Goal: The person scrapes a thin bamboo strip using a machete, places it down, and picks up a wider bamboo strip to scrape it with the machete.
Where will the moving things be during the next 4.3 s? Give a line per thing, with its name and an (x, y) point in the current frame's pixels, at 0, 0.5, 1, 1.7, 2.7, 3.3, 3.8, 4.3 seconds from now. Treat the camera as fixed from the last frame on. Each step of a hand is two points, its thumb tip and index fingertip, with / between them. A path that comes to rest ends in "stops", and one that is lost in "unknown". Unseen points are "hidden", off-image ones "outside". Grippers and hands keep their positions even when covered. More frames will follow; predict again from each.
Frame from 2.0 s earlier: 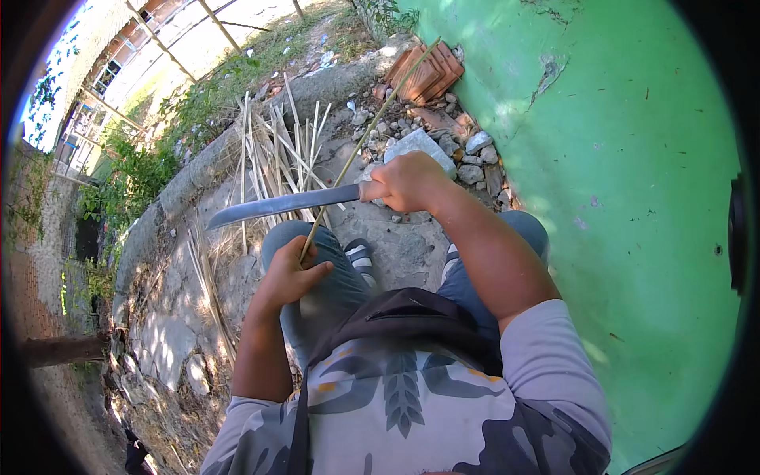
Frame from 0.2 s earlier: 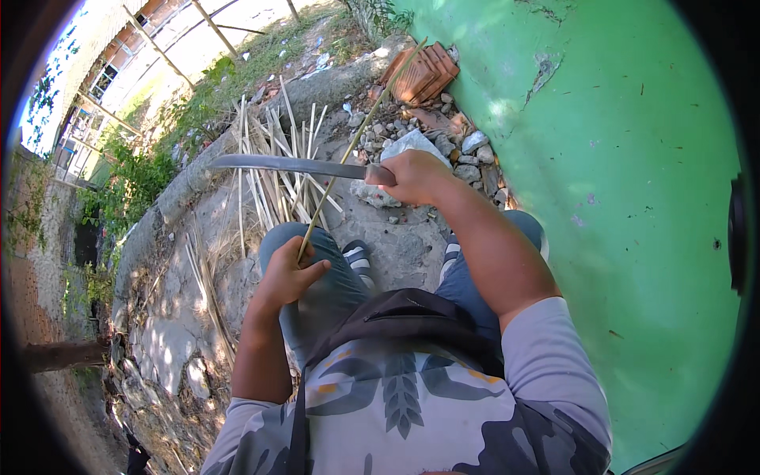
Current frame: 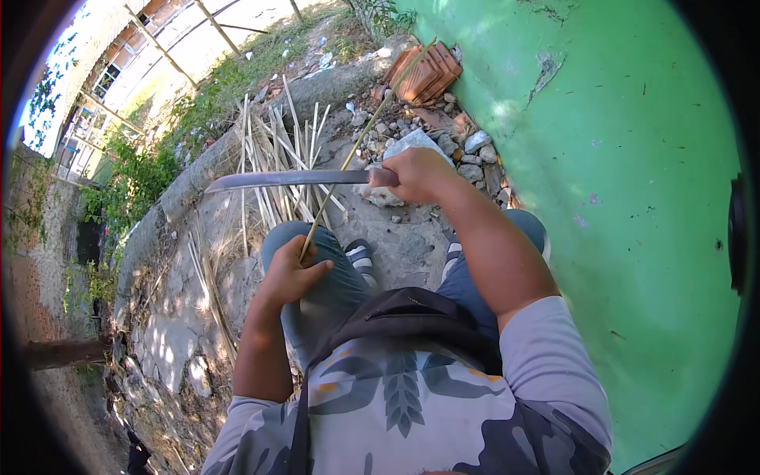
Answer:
machete with wooden handle: (309, 177) (306, 189) (327, 142) (330, 143) (312, 175) (328, 156) (311, 182) (306, 197)
right hand: (391, 189)/(393, 181) (380, 197)/(387, 189) (393, 175)/(397, 167) (395, 174)/(400, 168) (393, 186)/(392, 179) (395, 178)/(400, 172) (387, 191)/(388, 184) (383, 200)/(389, 192)

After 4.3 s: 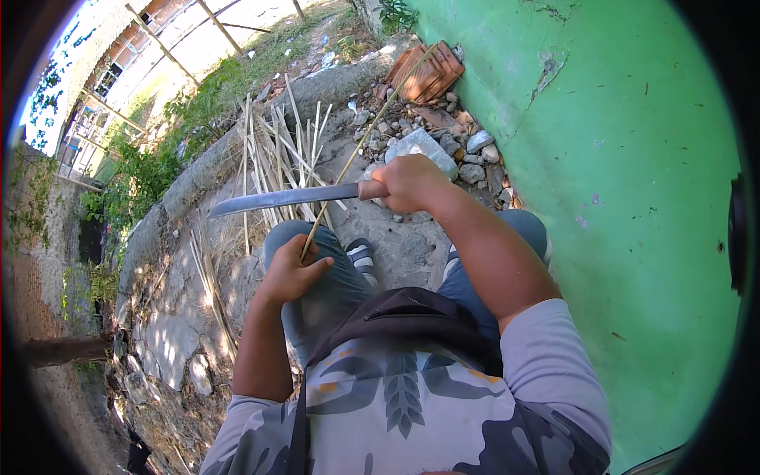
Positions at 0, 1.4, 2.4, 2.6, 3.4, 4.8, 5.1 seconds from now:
machete with wooden handle: (306, 195) (335, 135) (306, 189) (334, 130) (323, 150) (343, 118) (308, 191)
right hand: (384, 198)/(390, 190) (394, 175)/(399, 168) (384, 192)/(389, 187) (392, 165)/(401, 167) (391, 176)/(391, 170) (395, 161)/(407, 157) (387, 187)/(390, 182)

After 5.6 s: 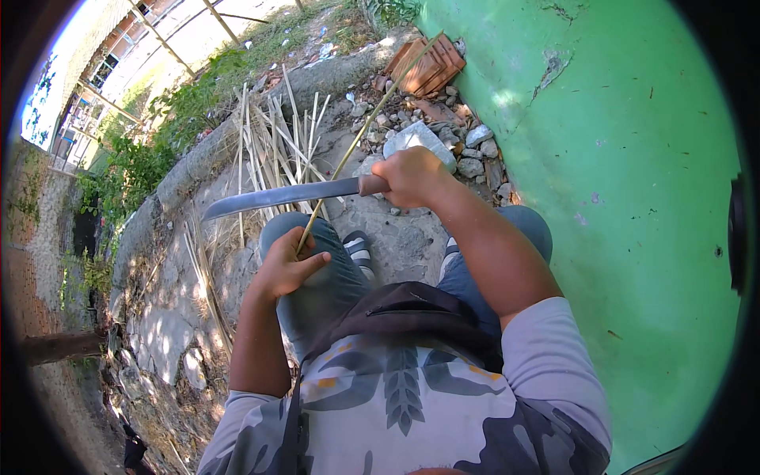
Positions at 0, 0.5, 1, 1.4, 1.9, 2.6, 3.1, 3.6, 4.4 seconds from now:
machete with wooden handle: (304, 192) (303, 178) (316, 139) (329, 124) (341, 107) (326, 131) (348, 110) (352, 104) (318, 151)
thin bamboo strip: (355, 142) (351, 138) (347, 132) (344, 131) (346, 132) (355, 132) (349, 130) (340, 131) (350, 132)
right hand: (388, 188)/(388, 180) (382, 192)/(387, 182) (387, 170)/(391, 163) (398, 165)/(405, 158) (405, 158)/(410, 150) (392, 166)/(400, 160) (402, 154)/(411, 153) (404, 154)/(410, 150) (394, 177)/(401, 171)

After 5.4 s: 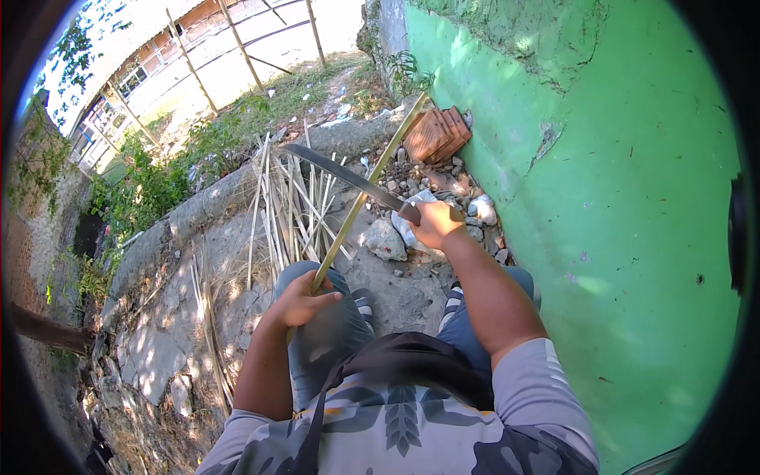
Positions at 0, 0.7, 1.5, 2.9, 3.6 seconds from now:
machete with wooden handle: (360, 182) (322, 210) (339, 193) (320, 221) (336, 196)
thin bamboo strip: (366, 190) (341, 173) (355, 185) stops
left hand: (341, 299)/(330, 289) (330, 288)/(321, 284) (338, 293)/(325, 287) stops
right hand: (410, 225)/(415, 218) (377, 245)/(396, 234) (386, 225)/(403, 221) (380, 240)/(398, 232) (384, 227)/(403, 225)

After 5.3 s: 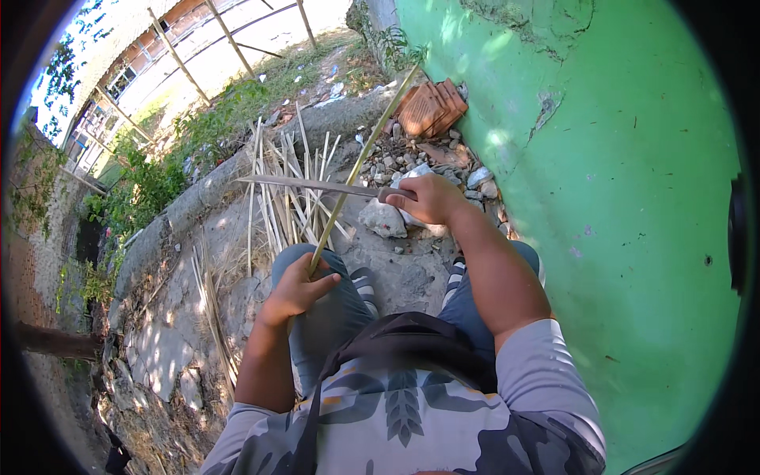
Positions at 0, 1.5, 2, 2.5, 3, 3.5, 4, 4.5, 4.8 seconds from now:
machete with wooden handle: (331, 186) (330, 180) (324, 186) (324, 189) (335, 177) (389, 118) (355, 104) (428, 57) (428, 65)
thin bamboo strip: (360, 163) (358, 164) (356, 165) (358, 166) (353, 171) (355, 171) (275, 178) (207, 234) (220, 309)
left hand: (339, 277)/(326, 270) (339, 277)/(323, 272) (339, 278)/(324, 272) (339, 276)/(324, 272) (335, 277)/(322, 270) (333, 275)/(320, 274) (268, 285)/(256, 284) (219, 323)/(208, 323) (205, 310)/(192, 305)
right hand: (388, 203)/(409, 201) (379, 204)/(402, 202) (376, 208)/(401, 205) (380, 207)/(402, 203) (383, 207)/(405, 201) (419, 164)/(441, 168) (417, 159)/(433, 167) (464, 126)/(463, 149) (463, 129)/(465, 153)

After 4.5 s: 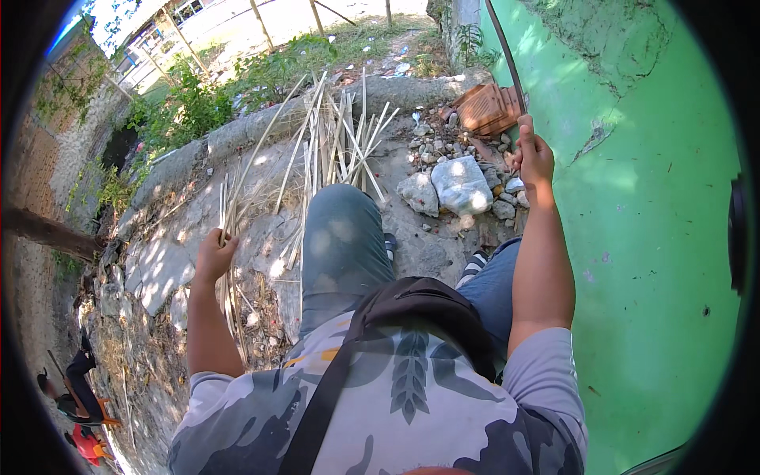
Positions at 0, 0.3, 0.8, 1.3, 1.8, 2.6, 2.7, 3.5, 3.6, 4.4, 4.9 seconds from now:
machete with wooden handle: (508, 57) (506, 64) (548, 61) (530, 147) (505, 196) (499, 187) (478, 183) (491, 188) (488, 187) (486, 187) (479, 186)
thin bamboo strip: (251, 160) (240, 234) stops
left hand: (239, 243)/(228, 240) (229, 227)/(217, 219) (302, 348)/(299, 351) (316, 309)/(305, 307) (333, 282)/(321, 275) (352, 262)/(345, 260) (335, 263)/(329, 261) (354, 250)/(349, 244) (351, 251)/(346, 245) (326, 252)/(318, 245) (320, 254)/(311, 251)
right hand: (525, 124)/(518, 146) (523, 127)/(518, 150) (556, 124)/(544, 142) (545, 174)/(550, 192) (533, 212)/(547, 224) (528, 205)/(542, 215) (508, 199)/(523, 210) (519, 207)/(535, 217) (516, 205)/(530, 216) (515, 208)/(529, 219) (507, 203)/(522, 214)

